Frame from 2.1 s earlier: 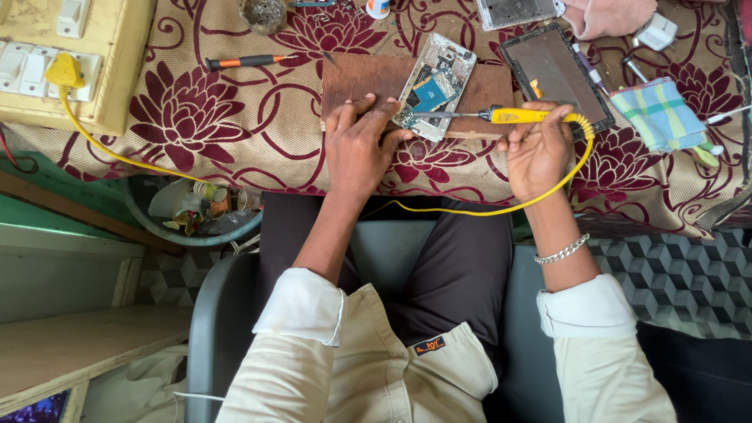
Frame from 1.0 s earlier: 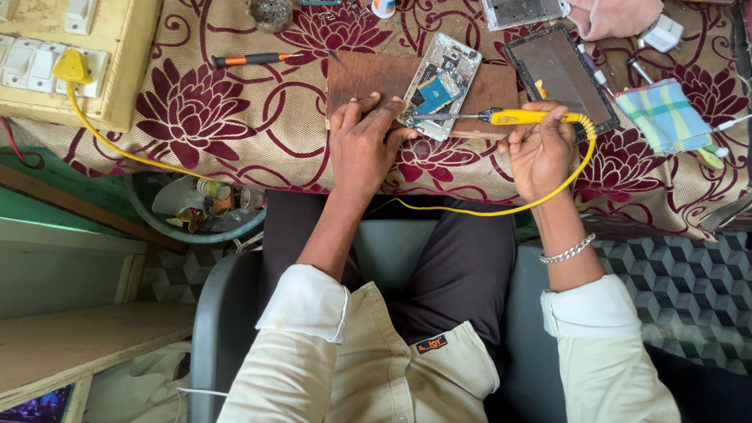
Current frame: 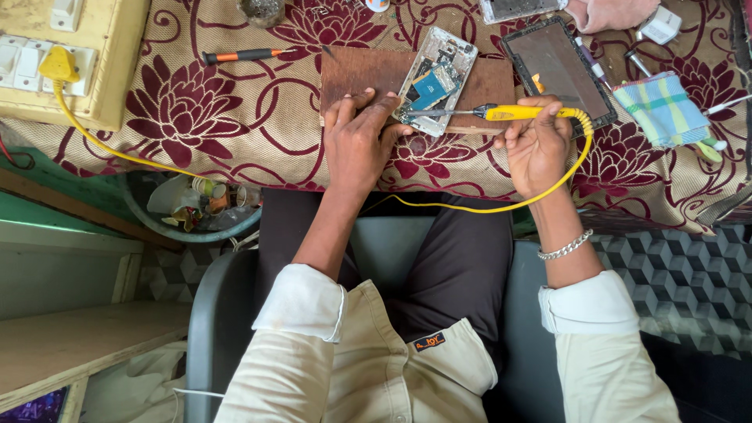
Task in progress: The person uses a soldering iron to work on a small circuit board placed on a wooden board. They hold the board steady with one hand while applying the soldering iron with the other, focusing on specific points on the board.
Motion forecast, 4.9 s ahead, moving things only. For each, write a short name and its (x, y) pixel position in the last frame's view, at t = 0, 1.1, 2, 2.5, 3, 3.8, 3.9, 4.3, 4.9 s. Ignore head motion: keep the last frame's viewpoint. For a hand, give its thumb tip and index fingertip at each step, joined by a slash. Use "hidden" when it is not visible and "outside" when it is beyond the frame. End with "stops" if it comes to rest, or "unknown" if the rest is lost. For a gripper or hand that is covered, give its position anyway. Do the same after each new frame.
yellow soldering iron: (508, 113) (510, 112) (508, 112) (515, 110) (517, 107) (529, 99) (529, 100) stops
right hand: (559, 103)/(528, 104) (570, 102)/(530, 103) (563, 102)/(527, 103) (575, 104)/(534, 103) (578, 104)/(537, 100) (591, 107)/(550, 96) (592, 108)/(550, 97) (595, 110)/(558, 98) (598, 113)/(559, 100)

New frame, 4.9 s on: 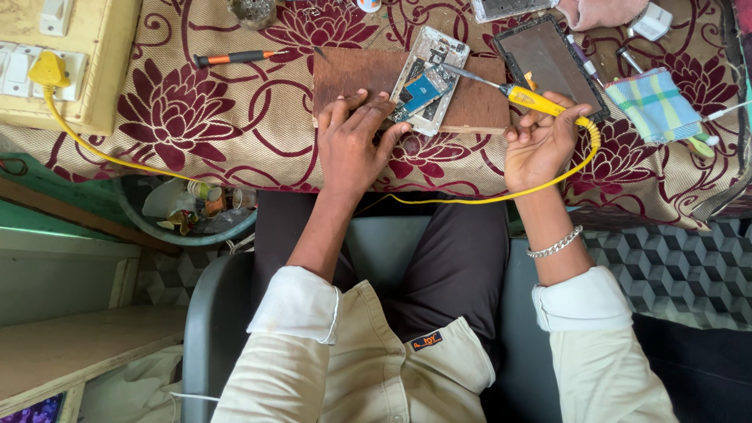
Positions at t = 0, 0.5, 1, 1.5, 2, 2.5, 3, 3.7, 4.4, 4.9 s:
yellow soldering iron: (528, 99) (528, 99) (527, 98) (527, 98) (528, 98) (516, 108) (506, 109) stops
right hand: (591, 109)/(551, 97) (592, 109)/(553, 98) (586, 107)/(549, 96) (587, 108)/(550, 96) (591, 108)/(552, 97) (582, 102)/(539, 99) (568, 102)/(526, 100) (565, 102)/(524, 101) stops

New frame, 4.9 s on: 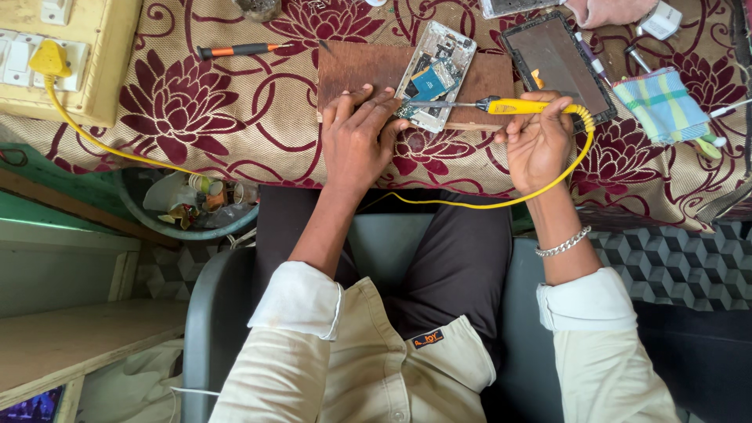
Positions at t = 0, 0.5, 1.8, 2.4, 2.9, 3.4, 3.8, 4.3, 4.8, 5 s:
yellow soldering iron: (510, 106) (510, 108) (534, 93) (535, 93) (540, 92) (516, 105) (513, 106) (512, 107) (534, 92) (535, 91)
left hand: (408, 121)/(396, 99) (405, 119)/(396, 100) (414, 128)/(395, 99) (414, 129)/(395, 99) (414, 130)/(395, 99) (414, 129)/(396, 99) (408, 121)/(396, 96) (402, 117)/(396, 97) (392, 117)/(396, 98) (407, 121)/(396, 97)
right hand: (569, 98)/(529, 98) (570, 97)/(530, 99) (597, 104)/(556, 91) (599, 105)/(558, 91) (605, 106)/(563, 92) (584, 100)/(539, 96) (580, 99)/(535, 97) (577, 99)/(533, 99) (598, 101)/(557, 89) (597, 102)/(558, 89)

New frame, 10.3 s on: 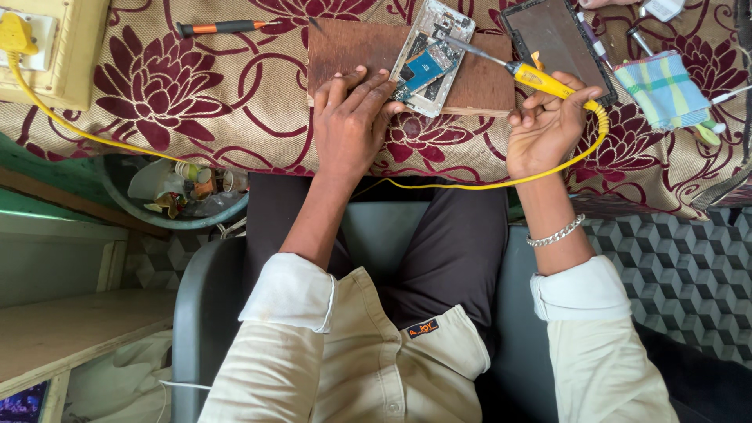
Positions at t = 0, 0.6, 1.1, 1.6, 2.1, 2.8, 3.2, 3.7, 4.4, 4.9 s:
yellow soldering iron: (532, 78) (533, 78) (533, 77) (534, 76) (534, 77) (529, 86) (512, 89) (505, 90) stops
right hand: (602, 92)/(560, 76) (603, 93)/(560, 76) (604, 91)/(560, 76) (606, 91)/(561, 74) (604, 91)/(562, 75) (600, 89)/(552, 81) (580, 82)/(534, 79) (571, 81)/(526, 84) (564, 80)/(524, 81) (559, 80)/(523, 83)

